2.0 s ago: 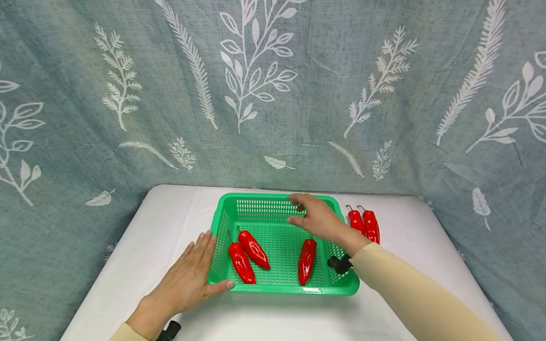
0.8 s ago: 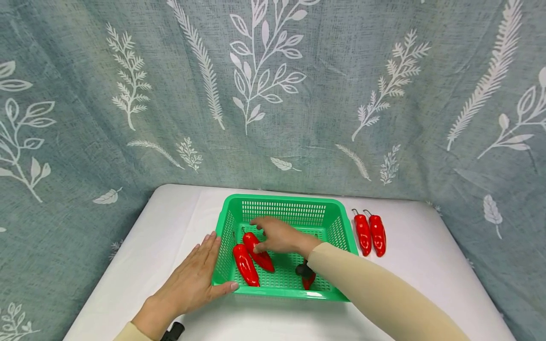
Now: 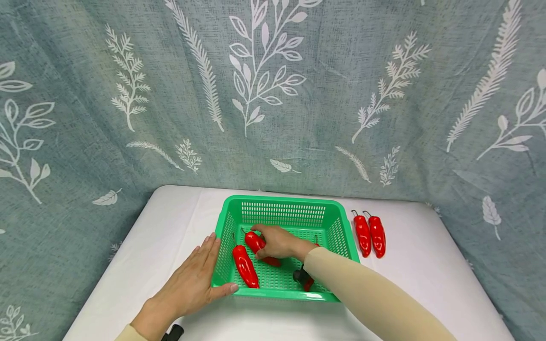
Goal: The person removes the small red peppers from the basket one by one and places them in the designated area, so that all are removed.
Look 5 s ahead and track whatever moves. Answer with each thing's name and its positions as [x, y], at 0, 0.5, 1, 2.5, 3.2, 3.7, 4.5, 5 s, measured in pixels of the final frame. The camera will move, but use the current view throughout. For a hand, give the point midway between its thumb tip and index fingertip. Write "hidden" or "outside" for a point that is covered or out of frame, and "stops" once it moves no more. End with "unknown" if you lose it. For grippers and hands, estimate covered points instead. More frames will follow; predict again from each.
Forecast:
small red pepper: [261, 250] [264, 245] [270, 239] [293, 231] [309, 228] [322, 226] [351, 222] [374, 221]
right hand: [260, 239] [263, 234] [270, 225] [296, 215] [312, 210] [325, 208] [354, 204] [376, 202]

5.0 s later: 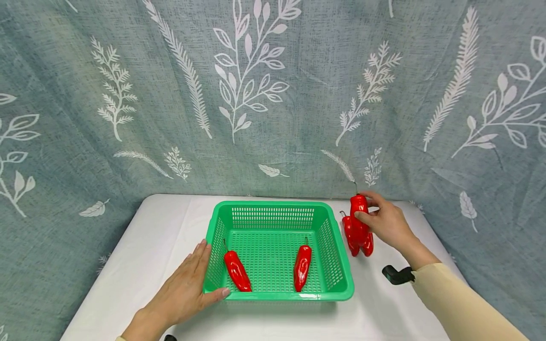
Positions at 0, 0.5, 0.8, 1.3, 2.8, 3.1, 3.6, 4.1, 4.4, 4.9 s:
small red pepper: [359, 220] [377, 222] [382, 226] [383, 231] [378, 235] stops
right hand: [361, 202] [379, 204] [383, 208] [384, 216] [382, 223] [382, 221] [377, 216] [360, 205] [340, 198] [294, 210]

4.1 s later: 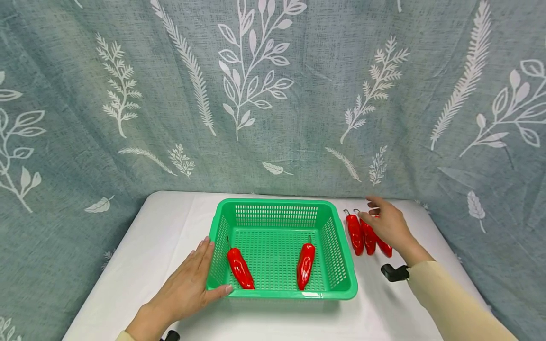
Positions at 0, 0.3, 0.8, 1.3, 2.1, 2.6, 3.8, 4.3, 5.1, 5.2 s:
small red pepper: [241, 268] [241, 268] [241, 268] [241, 268] [239, 269] [250, 260] [266, 240] [275, 237] [290, 235] [292, 235]
right hand: [365, 204] [344, 197] [297, 209] [262, 230] [239, 251] [248, 251] [265, 226] [274, 223] [290, 219] [292, 219]

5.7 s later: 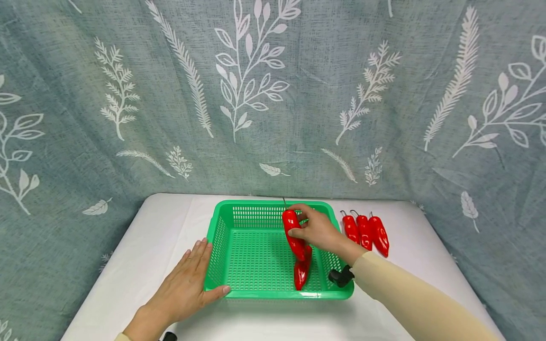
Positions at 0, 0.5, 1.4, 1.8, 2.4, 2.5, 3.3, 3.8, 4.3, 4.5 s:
small red pepper: [293, 234] [299, 233] [314, 228] [322, 226] [335, 224] [337, 223] [355, 224] [367, 225] [380, 226] [388, 226]
right hand: [293, 219] [298, 218] [316, 213] [324, 211] [337, 208] [339, 208] [355, 208] [367, 210] [380, 211] [388, 212]

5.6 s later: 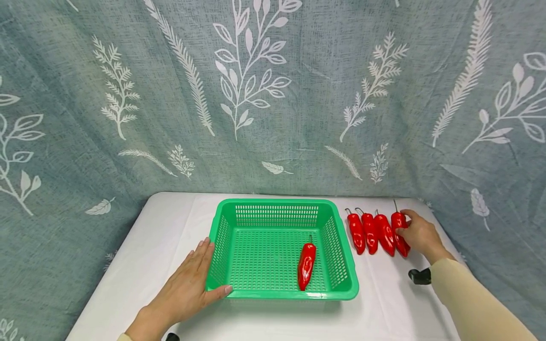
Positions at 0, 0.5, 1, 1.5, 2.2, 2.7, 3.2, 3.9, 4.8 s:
right hand: [404, 221] [402, 223] [403, 224] [403, 223] [387, 209] [351, 203] [315, 215] [305, 234] [292, 245]

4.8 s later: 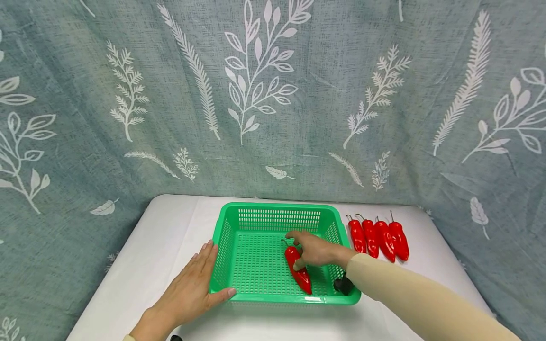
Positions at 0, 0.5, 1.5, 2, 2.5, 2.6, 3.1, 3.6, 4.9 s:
small red pepper: [299, 269] [296, 269] [294, 249] [298, 239] [306, 233] [307, 232] [316, 229] [334, 224] [400, 228]
right hand: [294, 249] [290, 253] [291, 237] [297, 225] [305, 218] [307, 217] [317, 213] [335, 209] [397, 212]

